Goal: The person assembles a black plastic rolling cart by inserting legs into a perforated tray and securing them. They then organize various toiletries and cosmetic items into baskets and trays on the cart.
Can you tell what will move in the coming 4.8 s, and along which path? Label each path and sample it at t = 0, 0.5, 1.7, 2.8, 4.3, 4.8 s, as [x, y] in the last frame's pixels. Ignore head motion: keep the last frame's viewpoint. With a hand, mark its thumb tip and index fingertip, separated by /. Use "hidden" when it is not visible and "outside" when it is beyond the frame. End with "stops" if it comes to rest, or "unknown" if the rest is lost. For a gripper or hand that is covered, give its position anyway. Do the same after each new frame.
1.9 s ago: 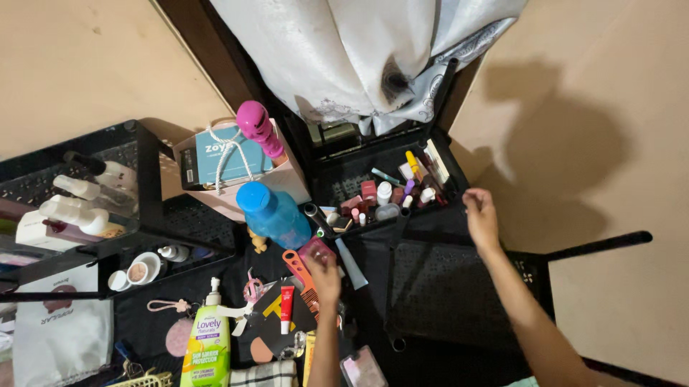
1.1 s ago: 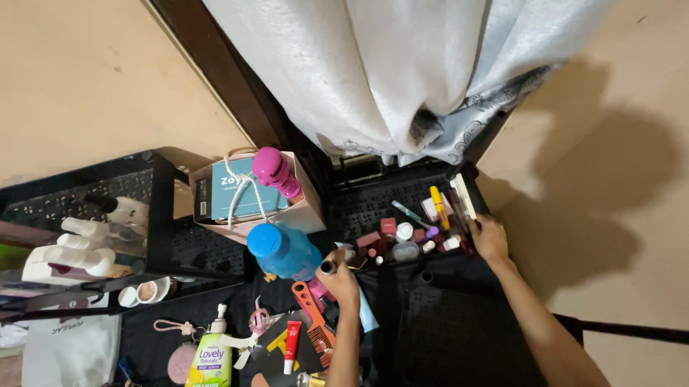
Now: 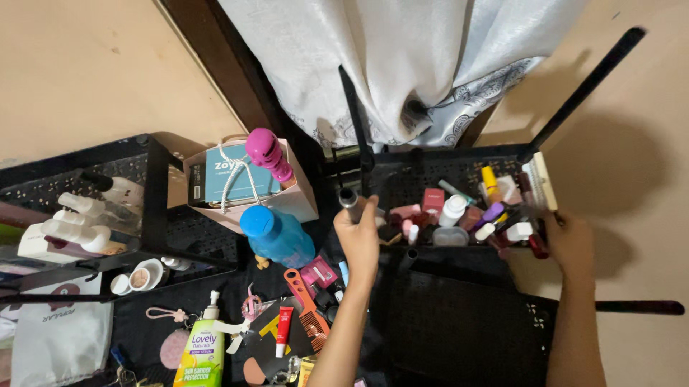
black perforated tray: [452, 204] [500, 201] outside [259, 341] [257, 350] [267, 341]
black plastic cart leg: [353, 209] [361, 193] outside outside outside outside
black plastic cart leg: [585, 91] [653, 81] [322, 220] [351, 250] [354, 239] [354, 239]
left hand: [374, 200]/[377, 214] [390, 182]/[391, 207] outside [180, 381]/outside outside outside/[228, 385]
right hand: [546, 212]/[549, 214] [621, 209]/[624, 219] [398, 322]/[404, 311] [356, 331]/[361, 314] outside outside

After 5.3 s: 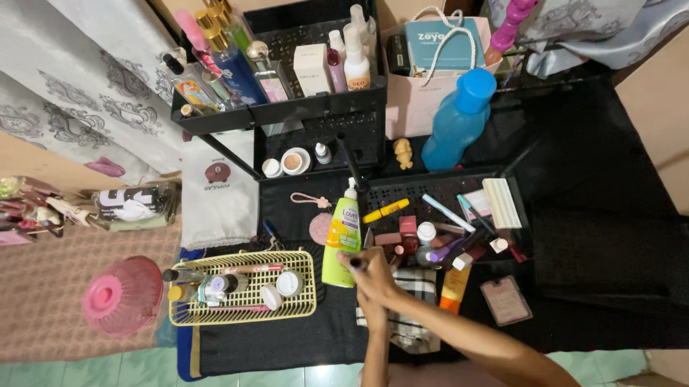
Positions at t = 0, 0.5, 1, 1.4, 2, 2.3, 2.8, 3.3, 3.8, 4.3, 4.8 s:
black plastic cart leg: [362, 266] [375, 286] [453, 283] [444, 275] stops
black plastic cart leg: [527, 147] [527, 147] [527, 147] [527, 147] [527, 147] [529, 144] [537, 152] [542, 160] [557, 167] [470, 301] [455, 288]
left hand: [374, 278]/[368, 266] [370, 276]/[367, 265] [375, 292]/[368, 280] [431, 297]/[431, 284] [485, 178]/[491, 149] [499, 176]/[496, 158] [506, 172]/[498, 159] [505, 176]/[497, 165] [506, 170]/[505, 148] [405, 224]/[406, 215] [373, 275]/[351, 258]
right hand: [336, 262]/[353, 283] [381, 298]/[378, 287] [464, 289]/[452, 271] [456, 281]/[450, 265] [519, 137]/[535, 133] [517, 130]/[510, 149] [509, 138]/[520, 156] [507, 148]/[515, 165] [518, 163]/[525, 177] [496, 311]/[489, 297] [484, 288]/[484, 271]

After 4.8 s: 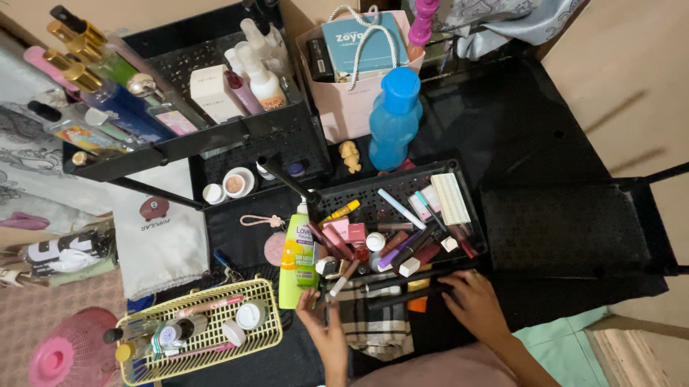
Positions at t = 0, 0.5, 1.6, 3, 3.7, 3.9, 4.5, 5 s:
pink lip gloss with white cap: [418, 261] [418, 261] [412, 275] [262, 246] [225, 262] stops
dark slim makeup tubes: [412, 247] hidden [396, 283] [256, 245] [230, 261] stops
small pink cosmetic box: [356, 234] [356, 234] [356, 234] [356, 234] [356, 234] [356, 234] [340, 234] [241, 249]
small white-capped bottle: [376, 242] [376, 242] [376, 242] [376, 242] [376, 242] [371, 247] [360, 234] [284, 238]
left hand: [333, 303]/[307, 289] [346, 281]/[316, 266] [413, 296]/[390, 273] [275, 258]/[257, 254] [307, 273]/[291, 249] [319, 263]/[306, 238] [333, 258]/[317, 228] [241, 260]/[221, 249]
right hand: [444, 296]/[442, 279] [401, 292]/[403, 248] [413, 276]/[401, 258] [332, 252]/[327, 240] [354, 266]/[355, 231] [342, 261]/[348, 228] [331, 252]/[328, 222] [256, 254]/[259, 237]

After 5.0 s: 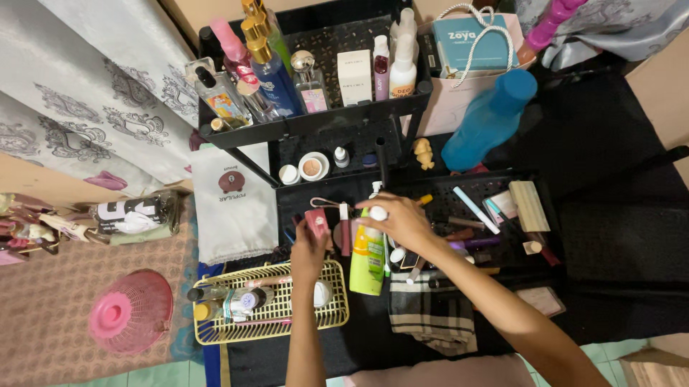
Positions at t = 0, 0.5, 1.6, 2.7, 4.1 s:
small white-capped bottle: [377, 214] [354, 224] [352, 211] stops
beige foundation bottle with black cap: [408, 260] [408, 260] [400, 248] [336, 237] [344, 239]
small pink and white tubes: [397, 255] [397, 255] [363, 247] [323, 234] [323, 234]
left hand: [328, 230]/[307, 218] [350, 239]/[336, 223] [362, 252]/[355, 235] [361, 253]/[356, 241] [407, 283]/[387, 249]
right hand: [360, 224]/[360, 208] [355, 231]/[342, 214] [407, 244]/[405, 226] [391, 229]/[386, 219] [399, 268]/[398, 261]

